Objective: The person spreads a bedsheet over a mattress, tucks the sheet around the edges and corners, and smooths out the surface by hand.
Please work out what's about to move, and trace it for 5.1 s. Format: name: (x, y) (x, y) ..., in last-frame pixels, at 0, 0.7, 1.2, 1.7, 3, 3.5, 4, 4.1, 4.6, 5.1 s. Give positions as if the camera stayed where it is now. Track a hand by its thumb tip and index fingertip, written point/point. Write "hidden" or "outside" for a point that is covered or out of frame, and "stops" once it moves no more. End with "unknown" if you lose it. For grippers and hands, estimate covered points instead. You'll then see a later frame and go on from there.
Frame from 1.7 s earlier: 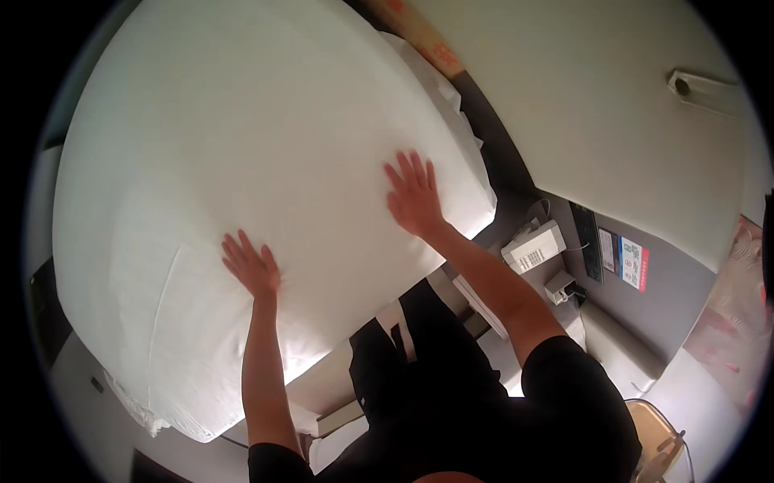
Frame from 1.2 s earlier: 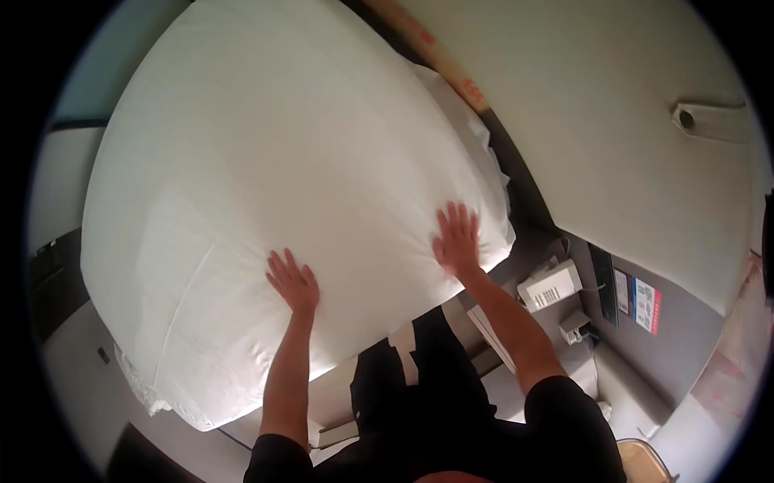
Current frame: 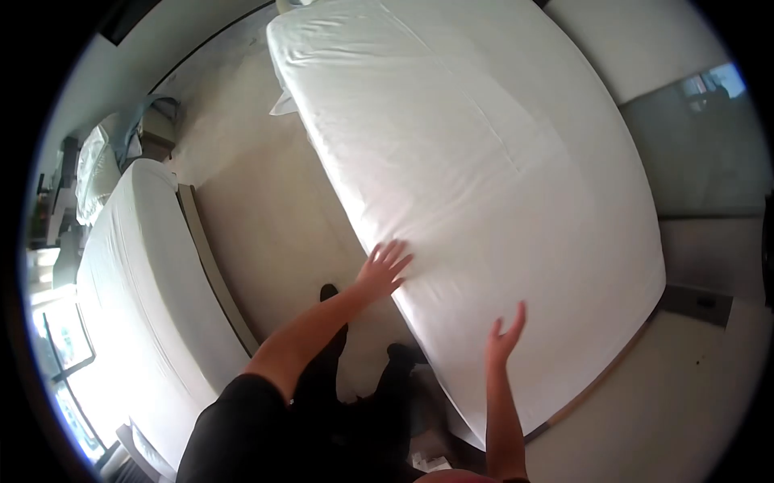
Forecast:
white bedsheet: (478, 193) (479, 138) stops
left hand: (403, 279)/(407, 254) (194, 220)/(190, 213) (146, 234)/(147, 238) (170, 94)/(169, 100) outside outside outside outside outside outside
right hand: (495, 321)/(512, 307) (446, 277)/(466, 281) (231, 14)/(237, 19) (252, 47)/(258, 46) (225, 4)/(229, 7) outside outside outside outside outside

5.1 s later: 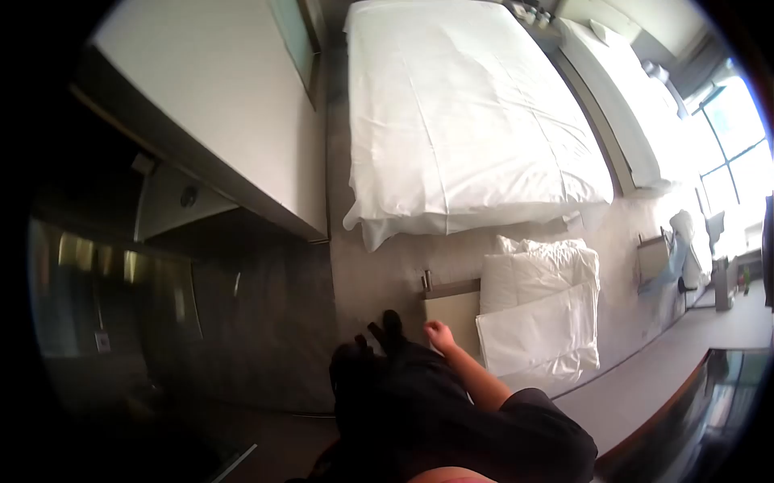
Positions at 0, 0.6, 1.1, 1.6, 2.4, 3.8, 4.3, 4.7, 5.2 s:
white bedsheet: (460, 103) (460, 103) (429, 104) (436, 102) (466, 115) stops
left hand: (351, 411)/(351, 414) (357, 229)/(358, 234) (374, 213)/(375, 218) (370, 214)/(371, 219) (361, 175)/(360, 164) (367, 358)/(365, 350) (410, 397)/(406, 394) (559, 389)/(557, 386) (591, 368)/(587, 369)
right hand: (427, 330)/(428, 326) (419, 219)/(419, 227) (420, 209)/(417, 215) (418, 214)/(415, 221) (418, 170)/(421, 164) (398, 443)/(397, 442) (540, 447)/(542, 443) (585, 439)/(583, 439) (634, 397)/(632, 397)

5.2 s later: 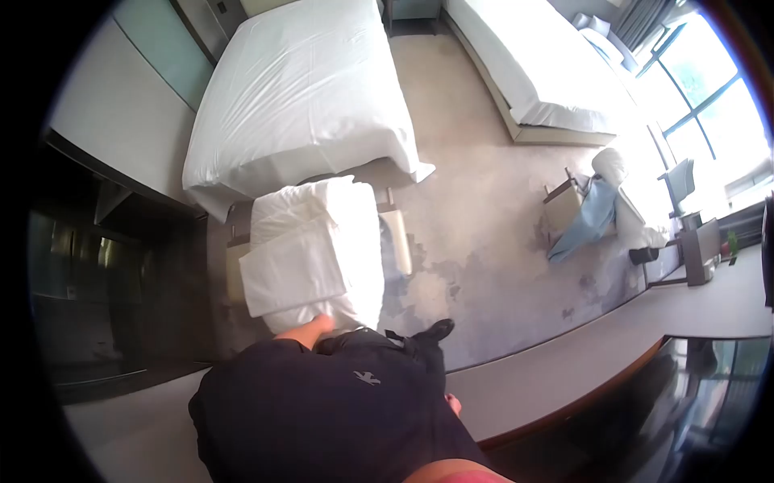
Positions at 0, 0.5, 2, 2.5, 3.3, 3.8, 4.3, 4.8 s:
white bedsheet: (308, 91) (308, 91) (308, 91) (324, 64) (321, 71) (302, 97) stops
left hand: (335, 324)/(332, 325) (391, 360)/(387, 363) (384, 138)/(387, 142) (350, 128)/(353, 136) (367, 168)/(369, 177) (384, 164)/(383, 166) (424, 147)/(424, 149) (449, 154)/(446, 159)
right hand: (451, 395)/(449, 394) (527, 298)/(525, 299) (432, 122)/(431, 116) (400, 114)/(407, 117) (409, 120)/(415, 123) (434, 117)/(437, 120) (504, 49)/(493, 53) (528, 29)/(515, 31)

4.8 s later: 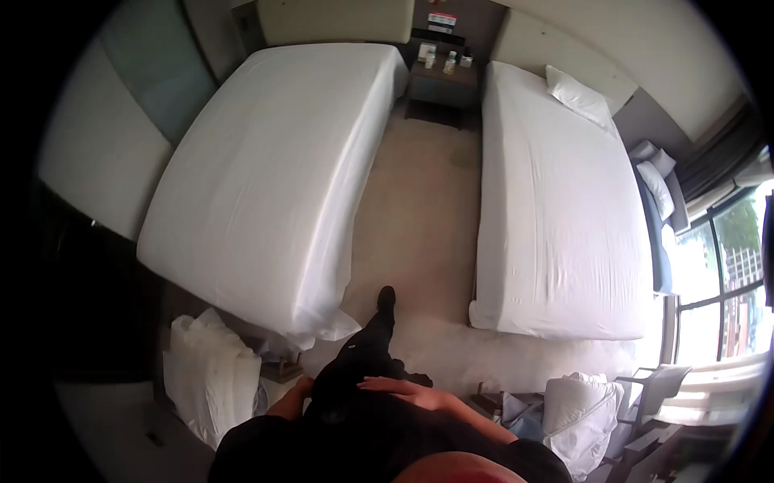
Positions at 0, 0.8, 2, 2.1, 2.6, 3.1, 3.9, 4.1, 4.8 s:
white bedsheet: (284, 163) (284, 163) (308, 68) (309, 71) (324, 42) (331, 48) (321, 50) (314, 55) (286, 111)
left hand: (318, 385)/(316, 385) (347, 170)/(351, 177) (354, 97)/(346, 97) (353, 98)/(343, 99) (359, 63)/(345, 64) (362, 66)/(347, 65) (360, 70)/(352, 71) (358, 70)/(351, 71) (332, 115)/(324, 118)
right hand: (391, 400)/(367, 386) (392, 97)/(369, 110) (389, 49)/(390, 52) (374, 44)/(374, 46) (342, 44)/(340, 42) (364, 51)/(365, 54) (365, 49)/(359, 48) (360, 53)/(353, 51) (294, 98)/(287, 96)

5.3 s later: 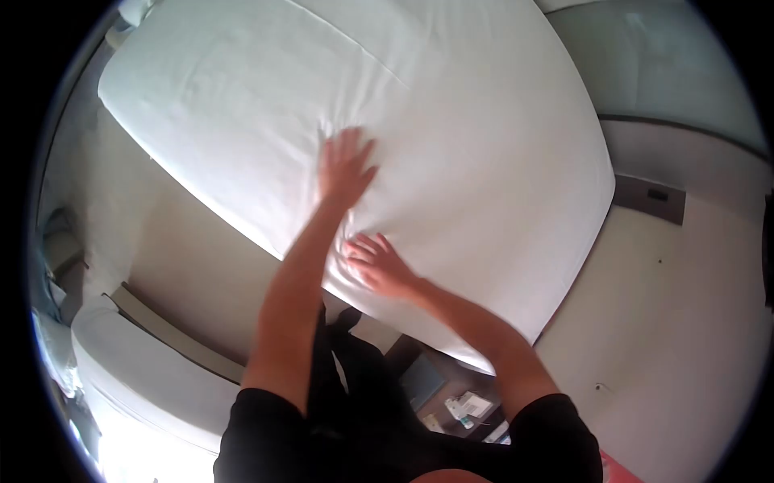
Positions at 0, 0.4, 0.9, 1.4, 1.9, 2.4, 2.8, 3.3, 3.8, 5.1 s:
white bedsheet: (405, 139) (329, 128) (402, 117) (188, 43) outside (372, 91) (483, 175) (486, 190) (495, 209) (533, 283)
left hand: (374, 170)/(373, 143) (233, 217)/(222, 196) (337, 189)/(340, 160) (211, 90)/(210, 66) (102, 200)/(101, 201) (145, 262)/(145, 257) (381, 230)/(402, 206) (442, 256)/(461, 243) (430, 322)/(459, 297) (494, 361)/(504, 351)
right hand: (369, 266)/(359, 253) (262, 136)/(262, 116) (399, 226)/(412, 208) (312, 58)/(336, 47) (69, 124)/(70, 114) (387, 172)/(413, 161) (385, 257)/(400, 237) (452, 305)/(471, 303) (577, 332)/(588, 328) (615, 358)/(619, 355)

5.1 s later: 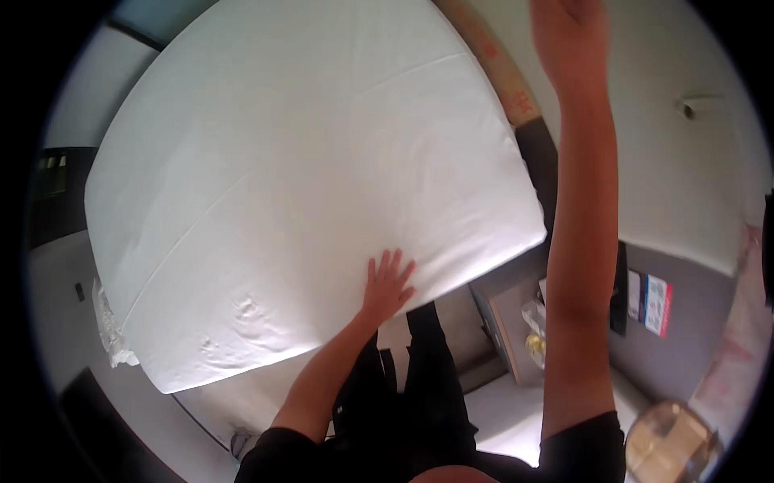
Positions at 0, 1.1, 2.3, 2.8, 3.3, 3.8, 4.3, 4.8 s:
white bedsheet: (308, 181) (265, 175) stops
left hand: (414, 291)/(413, 265) (327, 392)/(327, 382) (258, 480)/(259, 480) (207, 464)/(209, 464) (168, 438)/(169, 438) (129, 393)/(130, 392) (138, 398)/(138, 399) (132, 385)/(131, 383)
right hand: (520, 11)/outside (412, 395)/(417, 392) outside/(323, 482) (265, 482)/(272, 482) (195, 439)/(200, 440) (184, 445)/(187, 445) (169, 446)/(172, 446) (174, 450)/(177, 451)

